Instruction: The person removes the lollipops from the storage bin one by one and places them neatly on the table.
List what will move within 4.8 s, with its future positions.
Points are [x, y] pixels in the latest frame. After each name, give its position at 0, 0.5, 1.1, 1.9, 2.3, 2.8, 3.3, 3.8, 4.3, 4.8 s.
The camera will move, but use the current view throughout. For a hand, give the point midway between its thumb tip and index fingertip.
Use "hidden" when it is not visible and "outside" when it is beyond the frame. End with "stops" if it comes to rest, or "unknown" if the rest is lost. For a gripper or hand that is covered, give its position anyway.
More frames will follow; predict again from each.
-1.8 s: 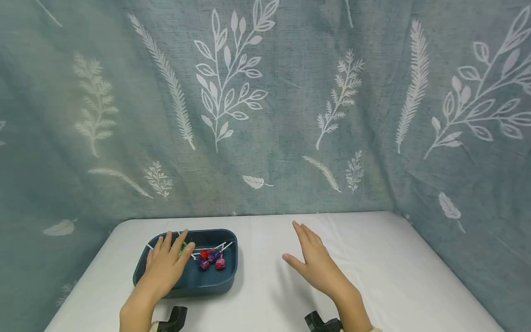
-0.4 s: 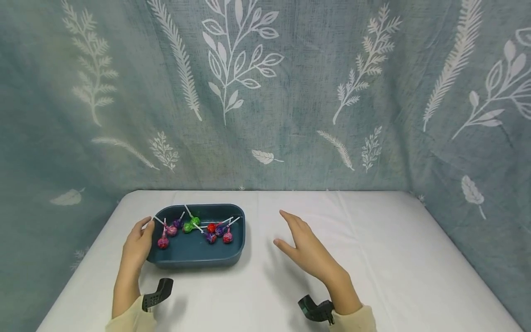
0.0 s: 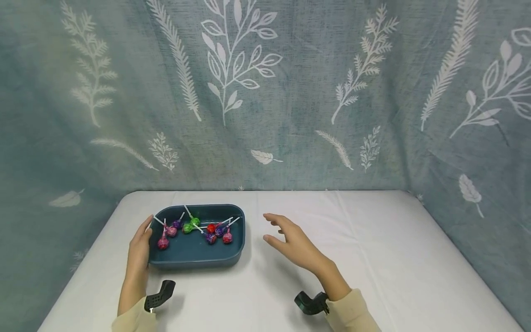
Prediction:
purple lollipop: [211, 238] [211, 238] [211, 238] [213, 238] [209, 239] [206, 233] [215, 229] [239, 223] [256, 221] [270, 226]
right hand: [270, 223] [251, 215] [219, 219] [212, 223] [214, 232] [213, 230] [224, 224] [248, 220] [265, 216] [275, 218]

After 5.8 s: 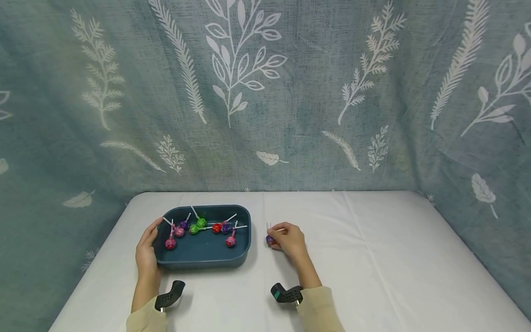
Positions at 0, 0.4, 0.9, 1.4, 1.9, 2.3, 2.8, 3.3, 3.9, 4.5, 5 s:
right hand: [276, 228] [276, 230] [278, 228] [279, 224] [275, 221] [273, 220] [261, 222] [241, 218] [215, 223] [197, 225] [187, 230]

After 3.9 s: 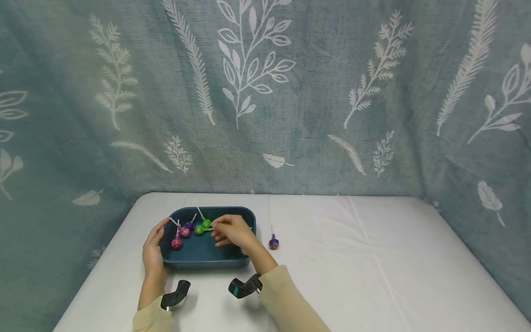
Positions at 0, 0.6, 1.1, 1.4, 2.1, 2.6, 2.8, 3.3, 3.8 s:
pink lollipop: [177, 243] [177, 243] [177, 243] [177, 243] [177, 243] [174, 245] [178, 244] [185, 237] [202, 235]
right hand: [221, 223] [203, 224] [193, 229] [191, 233] [184, 234] [185, 234] [187, 233] [194, 229] [212, 227]

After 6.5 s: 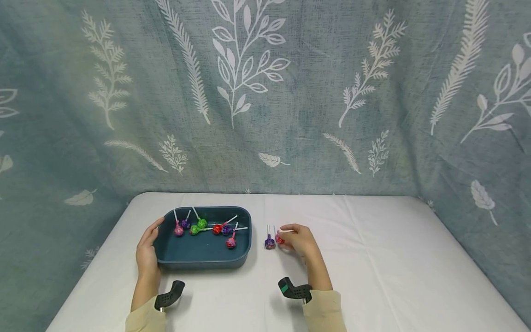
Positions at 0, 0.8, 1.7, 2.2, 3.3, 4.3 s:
right hand: [285, 229] [284, 234] [284, 234] [286, 229] [248, 211] [203, 215]

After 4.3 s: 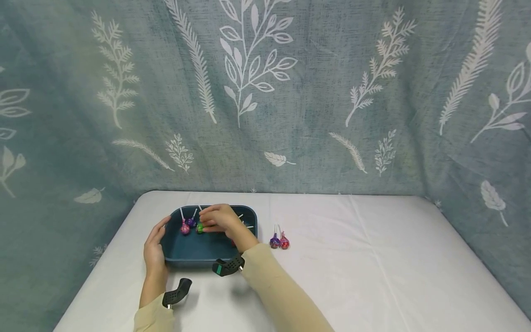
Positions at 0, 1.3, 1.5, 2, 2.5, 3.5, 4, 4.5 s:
pink lollipop: [185, 229] [180, 229] [177, 234] [177, 234] [181, 236] [194, 235] [210, 234] [228, 236]
right hand: [209, 214] [190, 226] [189, 227] [187, 227] [190, 227] [202, 227] [218, 225] [236, 225]

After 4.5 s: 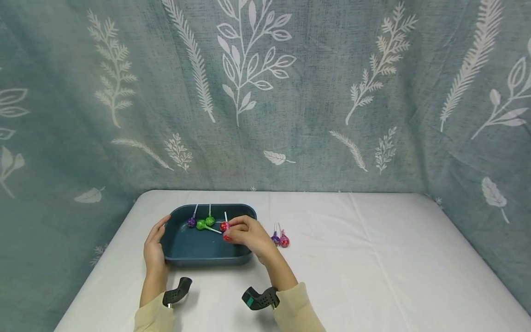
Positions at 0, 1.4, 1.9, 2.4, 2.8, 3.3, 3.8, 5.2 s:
pink lollipop: [227, 235] [272, 227] [286, 229] [292, 235] [294, 237] stops
right hand: [236, 225] [278, 217] [291, 219] [298, 224] [299, 227] [300, 231] [300, 232] [303, 222]

